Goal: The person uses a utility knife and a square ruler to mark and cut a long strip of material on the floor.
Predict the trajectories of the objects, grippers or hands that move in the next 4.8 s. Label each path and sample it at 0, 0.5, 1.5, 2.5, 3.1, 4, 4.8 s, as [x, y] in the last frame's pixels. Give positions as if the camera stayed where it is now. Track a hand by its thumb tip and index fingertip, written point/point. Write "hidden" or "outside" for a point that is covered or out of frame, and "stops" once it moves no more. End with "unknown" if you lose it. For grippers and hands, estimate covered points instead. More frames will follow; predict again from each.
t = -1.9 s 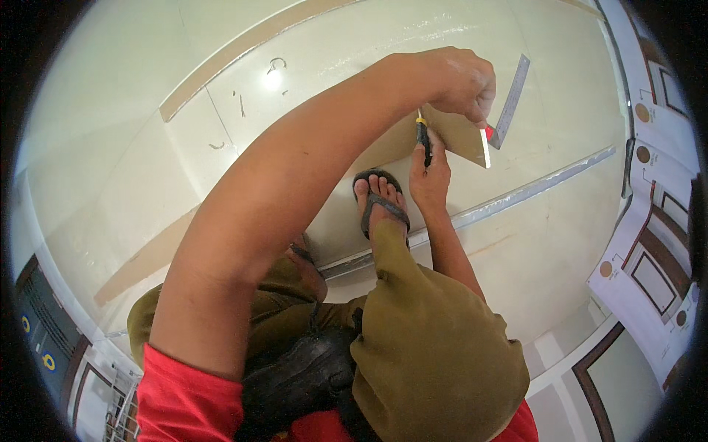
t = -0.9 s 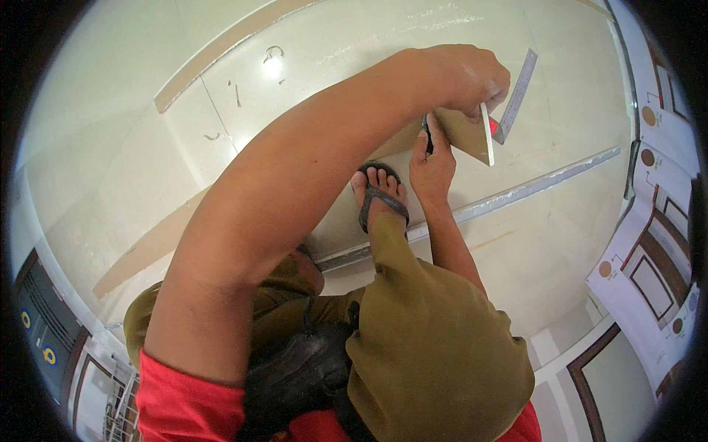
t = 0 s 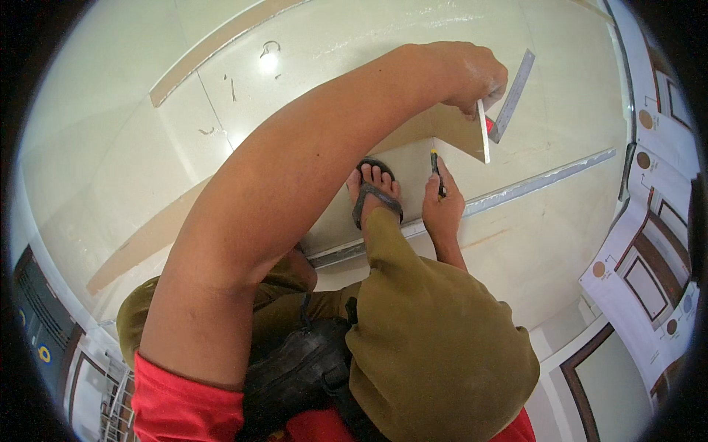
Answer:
yellow and black utility knife: [437, 170] [425, 136] [434, 154] [424, 134] [432, 193] [432, 154] [409, 123]
long wide drywall strip: [164, 228] [164, 228] [164, 228] [164, 228] [164, 228] [164, 228] [174, 182]
small rectangular drywall piece: [462, 130] [462, 131] [462, 129] [462, 131] [470, 96] outside outside
left hand: [466, 114]/[473, 106] [465, 116]/[474, 106] [466, 116]/[475, 106] [463, 116]/[473, 105] [459, 82]/[465, 73] [261, 43]/[239, 37] [336, 129]/[303, 95]
right hand: [436, 177]/[440, 161] [420, 135]/[426, 118] [431, 161]/[436, 142] [419, 133]/[425, 115] [429, 202]/[436, 187] [425, 155]/[426, 157] [404, 117]/[404, 121]

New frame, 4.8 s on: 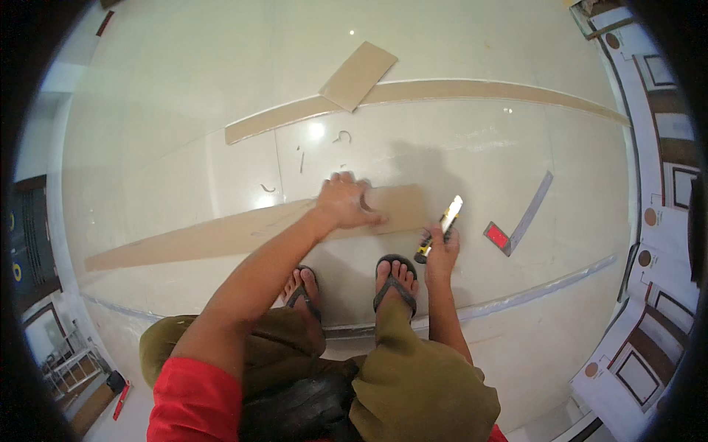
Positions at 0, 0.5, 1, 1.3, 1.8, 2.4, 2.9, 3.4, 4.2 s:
yellow and black utility knife: [439, 230] [396, 219] [355, 199] [350, 222] [342, 204] [351, 212] [343, 209] [352, 216] [349, 228]
long wide drywall strip: [254, 229] [214, 228] [172, 245] [165, 244] [157, 245] [154, 242] [155, 239] [158, 234] [161, 232]
left hand: [380, 224]/[358, 186] [331, 201]/[301, 197] [291, 188]/[262, 216] [282, 170]/[257, 200] [276, 160]/[258, 192] [278, 158]/[257, 192] [276, 152]/[257, 186] stops
right hand: [437, 224]/[435, 227] [395, 227]/[391, 223] [345, 208]/[344, 193] [336, 227]/[338, 215] [328, 214]/[332, 208] [334, 221]/[338, 225] [329, 215]/[331, 216] [333, 227]/[334, 223] [346, 206]/[340, 234]

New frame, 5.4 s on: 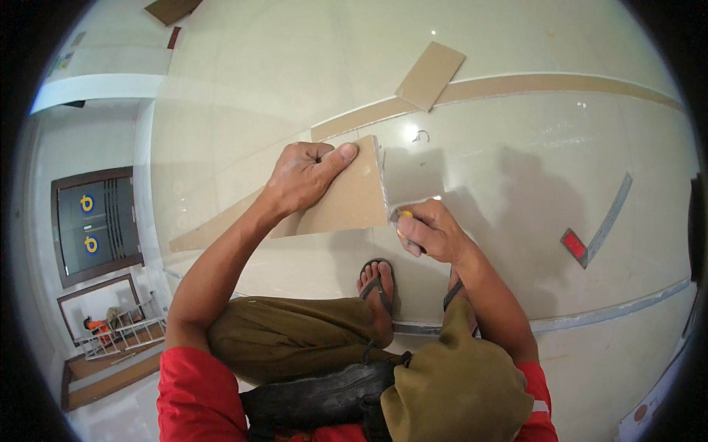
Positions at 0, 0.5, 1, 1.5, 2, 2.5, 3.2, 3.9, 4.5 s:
yellow and black utility knife: [407, 220] [411, 224] [409, 203] [413, 217] [409, 215] [417, 217] [413, 206] [416, 208] [415, 215]
left hand: [353, 146]/[340, 177] [353, 145]/[339, 177] [358, 148]/[341, 181] stops
right hand: [398, 219]/[412, 244] [402, 213]/[415, 240] [402, 170]/[408, 211] [403, 192]/[412, 224] [401, 191]/[412, 225] [406, 198]/[418, 230] [403, 182]/[413, 215] [406, 185]/[418, 218] [407, 202]/[418, 230]

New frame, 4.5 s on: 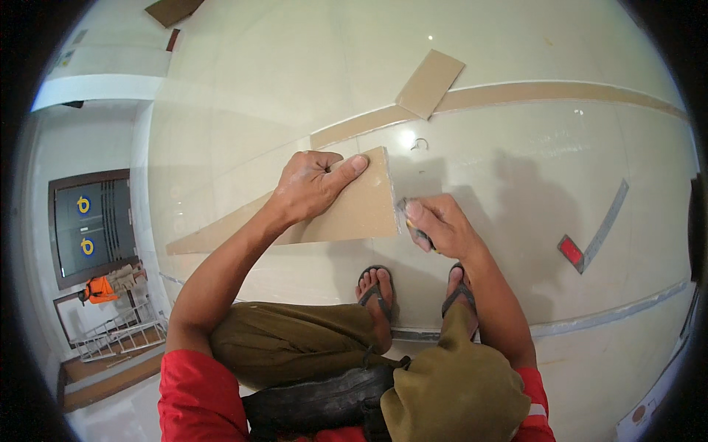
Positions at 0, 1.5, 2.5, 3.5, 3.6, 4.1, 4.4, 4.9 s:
yellow and black utility knife: [414, 224] [431, 233] [468, 200] [545, 230] [543, 232] [542, 221] [546, 209] [541, 208]
long wide drywall strip: [246, 217] [243, 211] [316, 212] [407, 182] [407, 185] [405, 184] [403, 177] [400, 178]
left hand: [363, 158]/[344, 187] [367, 145]/[347, 178] [309, 225]/[331, 205] [398, 191]/[419, 174] [398, 192]/[418, 175] [400, 190]/[416, 172] [404, 183]/[412, 168] [404, 182]/[414, 167]
right hand: [407, 211]/[416, 239] [421, 221]/[421, 244] [443, 187]/[457, 197] [542, 240]/[542, 225] [542, 239]/[541, 224] [542, 230]/[537, 218] [547, 222]/[543, 207] [546, 224]/[540, 206]

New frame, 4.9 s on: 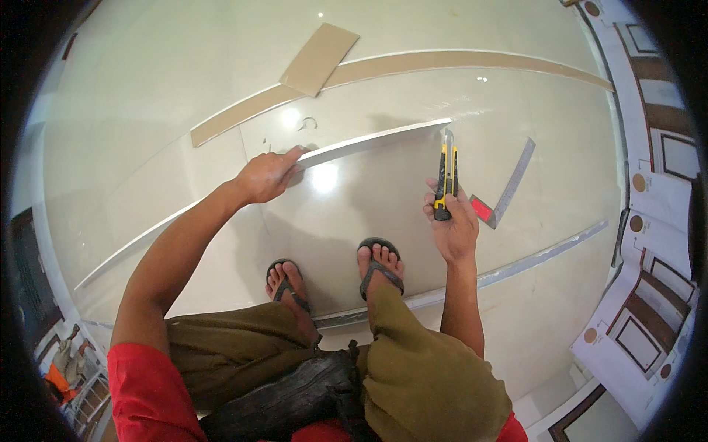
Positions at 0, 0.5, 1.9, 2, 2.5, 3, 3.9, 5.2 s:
yellow and black utility knife: [447, 177] [457, 170] [447, 165] [443, 163] [445, 162] [443, 161] [434, 163] [449, 164]
long wide drywall strip: [290, 165] [294, 163] [294, 166] [293, 166] [295, 166] [294, 166] [292, 166] [276, 176]
left hand: [294, 169]/[304, 151] [295, 168]/[303, 152] [294, 172]/[302, 156] [294, 173]/[302, 156] [292, 174]/[300, 158] [293, 173]/[300, 157] [295, 172]/[303, 154] [266, 186]/[269, 173]
right hand: [454, 193]/[445, 175] [459, 189]/[449, 178] [450, 165]/[440, 170] [445, 166]/[435, 171] [451, 163]/[441, 168] [452, 162]/[442, 169] [445, 164]/[435, 172] [447, 169]/[455, 139]

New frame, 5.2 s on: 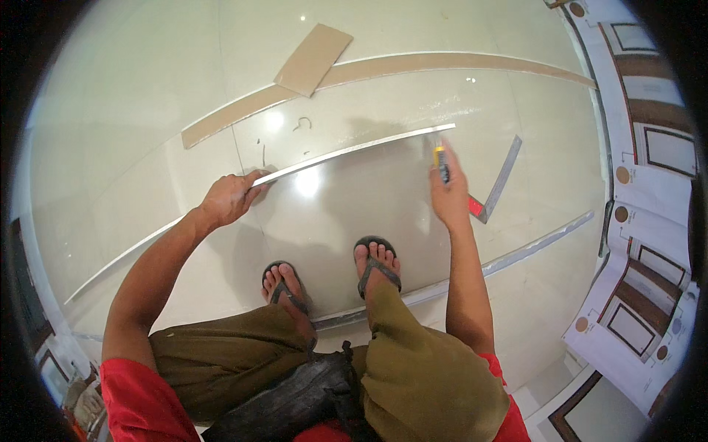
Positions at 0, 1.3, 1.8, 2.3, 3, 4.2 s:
yellow and black utility knife: [441, 162] [443, 156] [433, 161] [358, 190] [461, 152] [454, 153]
long wide drywall strip: [270, 178] [266, 180] [258, 183] [244, 189] [303, 174] [317, 165]
left hand: [261, 188]/[263, 175] [260, 188]/[263, 176] [262, 187]/[264, 175] [200, 222]/[201, 207] [272, 194]/[275, 180] [268, 190]/[271, 178]
right hand: [439, 167]/[446, 138] [429, 169]/[437, 139] [414, 169]/[427, 140] [355, 202]/[351, 169] [453, 154]/[458, 137] [452, 154]/[454, 136]

